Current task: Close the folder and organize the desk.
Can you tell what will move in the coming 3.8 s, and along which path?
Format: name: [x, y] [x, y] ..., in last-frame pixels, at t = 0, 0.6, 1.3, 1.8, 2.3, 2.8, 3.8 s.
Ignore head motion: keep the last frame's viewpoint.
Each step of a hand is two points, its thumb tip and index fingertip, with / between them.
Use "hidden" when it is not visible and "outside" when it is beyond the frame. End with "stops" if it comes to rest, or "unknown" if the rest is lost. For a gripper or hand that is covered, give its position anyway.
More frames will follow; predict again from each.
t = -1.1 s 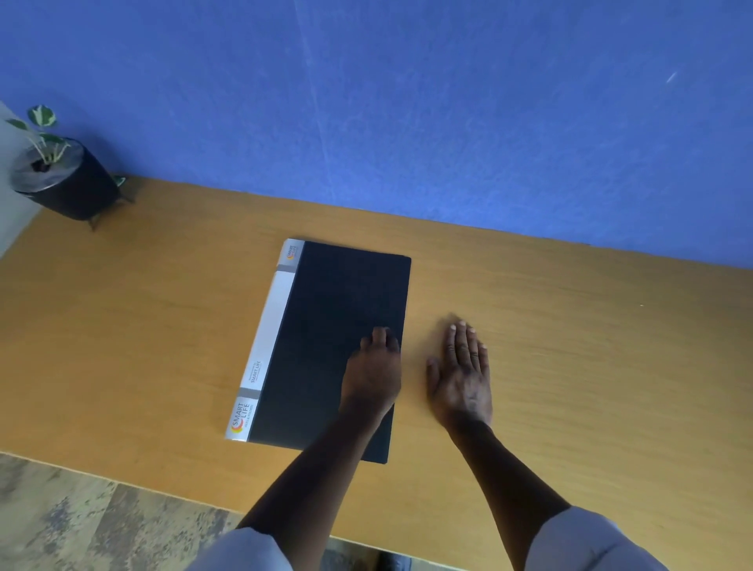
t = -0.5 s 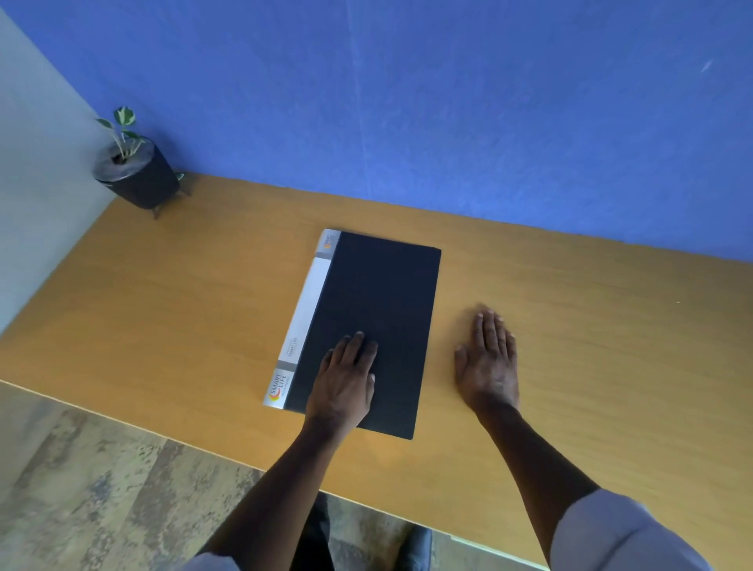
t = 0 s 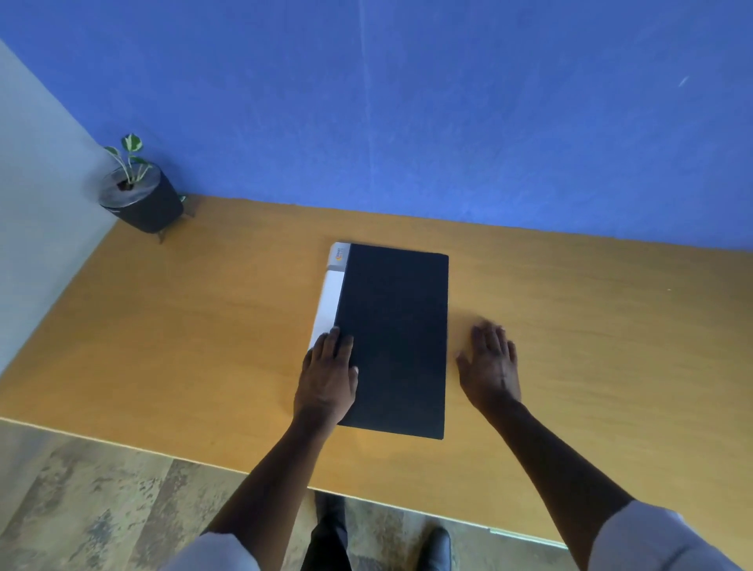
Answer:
black folder with white spine: [380, 334] [379, 334] [360, 323] [306, 294] [298, 277] stops
left hand: [352, 367]/[344, 336] [340, 331]/[313, 317] [318, 306]/[305, 295] [261, 280]/[256, 261] [260, 267]/[250, 246] [261, 265]/[249, 245] [275, 273]/[268, 246]
right hand: [460, 351]/[476, 327] [421, 363]/[444, 338] [409, 328]/[431, 317] [352, 285]/[365, 267] [342, 279]/[354, 259] [344, 284]/[360, 268] [316, 280]/[344, 260]

